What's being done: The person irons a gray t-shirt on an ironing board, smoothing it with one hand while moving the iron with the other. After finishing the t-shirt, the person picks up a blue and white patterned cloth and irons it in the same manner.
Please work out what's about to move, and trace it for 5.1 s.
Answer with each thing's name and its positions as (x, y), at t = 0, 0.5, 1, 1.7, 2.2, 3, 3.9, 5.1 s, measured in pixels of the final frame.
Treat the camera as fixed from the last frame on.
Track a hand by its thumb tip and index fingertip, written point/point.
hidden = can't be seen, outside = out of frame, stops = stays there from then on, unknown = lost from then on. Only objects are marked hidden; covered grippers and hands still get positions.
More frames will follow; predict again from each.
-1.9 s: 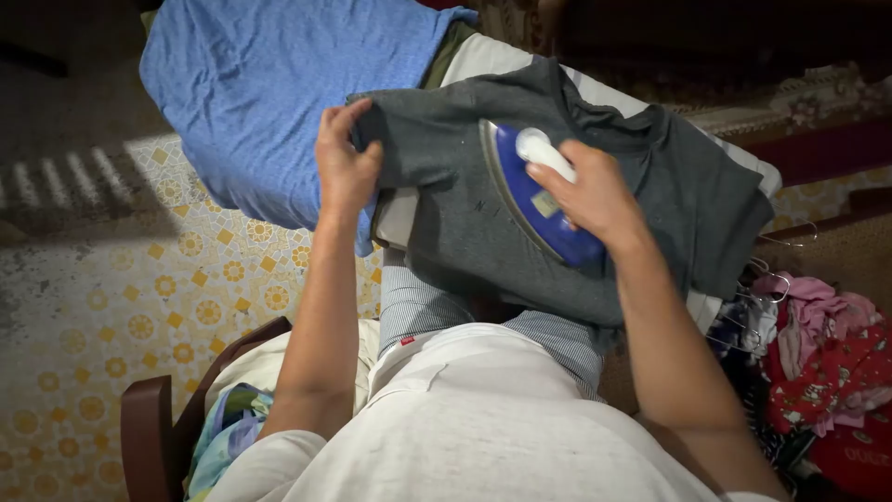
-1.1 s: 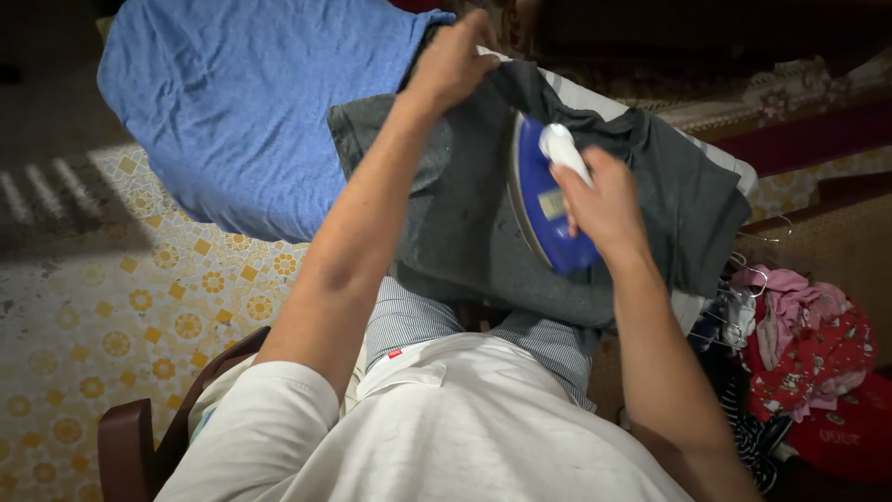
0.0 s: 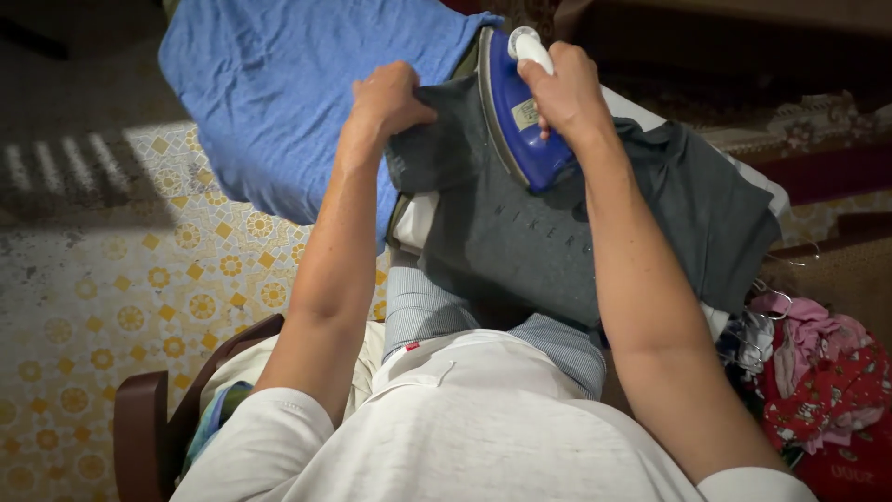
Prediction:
blue and white iron: (524, 109) (540, 160) (442, 133) (535, 274) (553, 165) (648, 314) (698, 272) (680, 278)
gray t-shirt: (557, 216) (559, 231) (540, 216) (587, 214) stops
left hand: (428, 115)/(413, 94) (405, 148)/(398, 98) (392, 174)/(371, 120) (443, 184)/(457, 143) (482, 219)/(481, 183) (556, 208)/(567, 184) (600, 167)/(610, 157) (586, 163)/(610, 148)
right hand: (524, 61)/(534, 78) (537, 130)/(551, 143) (416, 98)/(437, 101) (537, 276)/(550, 261) (559, 114)/(561, 137) (658, 285)/(656, 302) (705, 240)/(698, 256) (696, 224)/(707, 246)

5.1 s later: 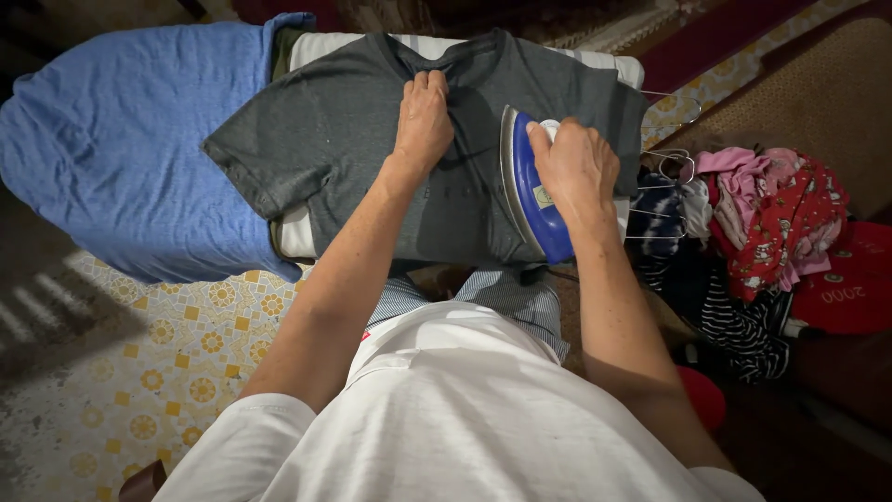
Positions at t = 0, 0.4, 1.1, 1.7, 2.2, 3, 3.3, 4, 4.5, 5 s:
blue and white iron: (538, 184) (543, 189) (552, 223) (693, 184) (677, 179) (652, 192) stops
gray t-shirt: (453, 160) (453, 160) (453, 160) (453, 160) (446, 151) (379, 181) (342, 202) (323, 225) (397, 158) (423, 149)
left hand: (430, 112)/(442, 89) (431, 112)/(443, 90) (435, 114)/(445, 86) (562, 147)/(582, 120) (584, 129)/(609, 84) (378, 237)/(390, 208) (329, 239)/(335, 229) (241, 251)/(240, 244) (238, 62)/(220, 40) (341, 151)/(314, 136)
right hand: (533, 126)/(561, 142) (543, 159)/(565, 160) (538, 200)/(561, 200) (691, 153)/(706, 163) (671, 161)/(697, 160) (446, 205)/(448, 175) (370, 162)/(324, 114) (433, 115)/(407, 122) (503, 84)/(547, 12) (508, 141)/(522, 137)

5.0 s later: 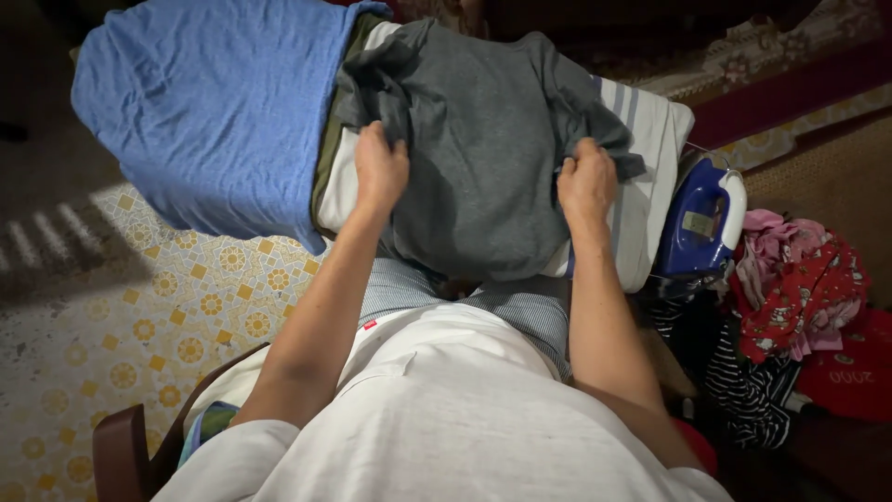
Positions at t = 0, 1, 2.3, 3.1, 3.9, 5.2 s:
gray t-shirt: (481, 151) (517, 121) (561, 44) (592, 17) (538, 137) (616, 22)
left hand: (403, 138)/(379, 119) (448, 62)/(450, 50) (416, 31)/(435, 10) (409, 6)/outside (449, 45)/(425, 34) unknown
right hand: (562, 159)/(576, 157) (639, 88)/(617, 83) (742, 35)/(725, 7) (801, 31)/(776, 2) (647, 82)/(659, 59) (861, 23)/(867, 2)

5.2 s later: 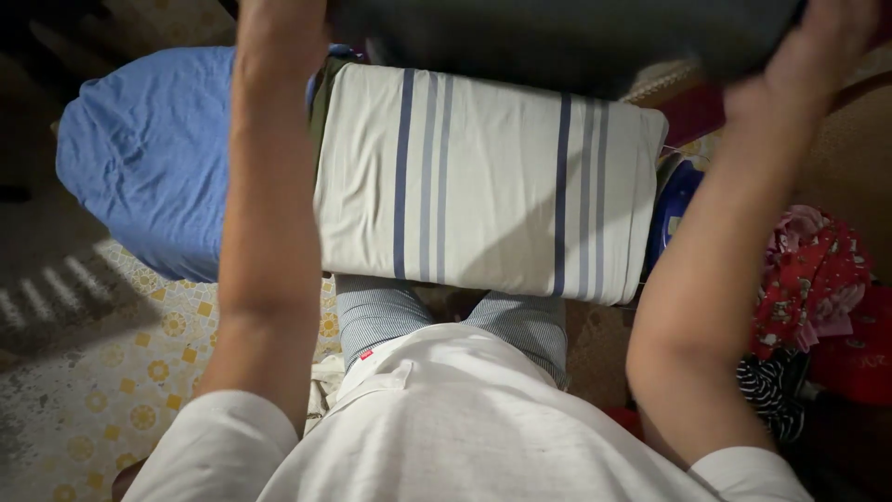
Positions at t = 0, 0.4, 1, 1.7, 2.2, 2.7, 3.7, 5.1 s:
blue and white iron: (675, 202) (675, 202) (736, 210) (750, 222) (714, 255) (607, 133) hidden (322, 275)
gray t-shirt: (557, 39) (487, 178) (465, 170) stops
right hand: (797, 15)/outside (610, 219)/(617, 209) (654, 229)/(677, 219) (699, 203)/(714, 198) (616, 222)/(635, 230) (621, 76)/(626, 95) unknown

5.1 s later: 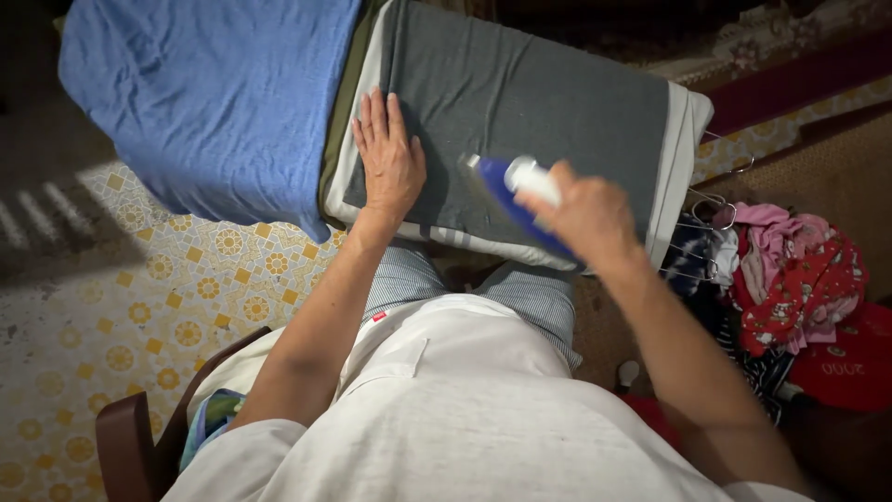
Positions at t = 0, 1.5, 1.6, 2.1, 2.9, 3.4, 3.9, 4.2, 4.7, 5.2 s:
blue and white iron: (527, 204) (456, 73) (430, 64) (539, 121) (500, 169) (367, 196) (527, 218) (410, 201) (522, 166) (607, 167)
gray t-shirt: (523, 125) (510, 156) (506, 152) (500, 141) (499, 139) (509, 145) (509, 135) stops
left hand: (411, 141)/(392, 96) (374, 56)/(368, 13) (372, 65)/(355, 28) (362, 129)/(354, 127) (347, 177)/(336, 176) (306, 189)/(303, 180) (344, 199)/(334, 198) (330, 200)/(325, 196) (438, 186)/(426, 145) (473, 177)/(455, 130)
right hand: (523, 199)/(562, 184) (433, 38)/(468, 32) (406, 29)/(441, 21) (522, 89)/(556, 91) (476, 146)/(508, 137) (352, 189)/(381, 169) (511, 206)/(540, 195) (403, 191)/(427, 175) (514, 143)/(546, 129) (597, 149)/(617, 141)

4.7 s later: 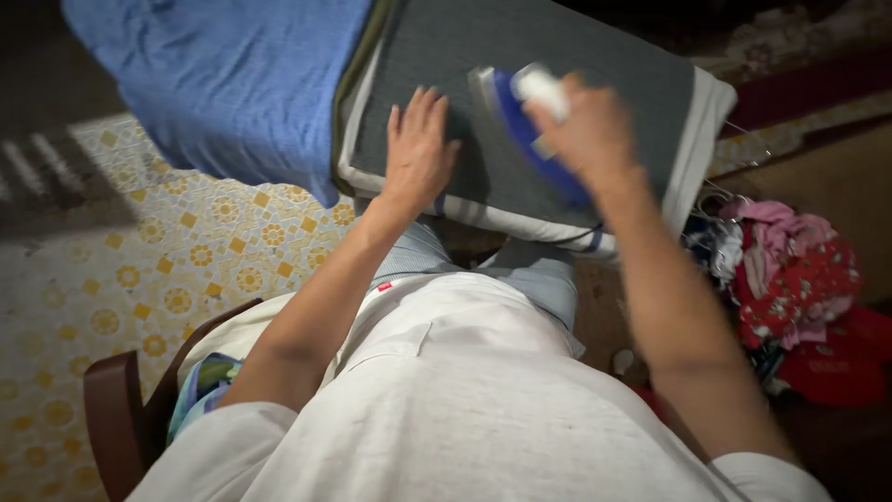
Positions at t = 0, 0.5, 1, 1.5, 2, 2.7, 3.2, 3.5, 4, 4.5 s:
blue and white iron: (537, 132) (623, 141) (621, 131) (550, 185) (557, 27) (455, 10) (450, 172) (585, 116) (656, 179) (642, 199)
left hand: (448, 148)/(439, 103) (485, 142)/(471, 90) (484, 140)/(470, 88) (452, 129)/(427, 77) (438, 125)/(404, 73) (404, 117)/(354, 63) (389, 90)/(359, 34) (500, 110)/(487, 47) (568, 128)/(565, 70) (556, 116)/(564, 68)
right hand: (531, 107)/(565, 96) (615, 120)/(636, 115) (613, 113)/(654, 104) (546, 181)/(571, 168) outside outside (431, 169)/(458, 148) (573, 103)/(616, 89) (657, 164)/(675, 162) (641, 186)/(662, 200)

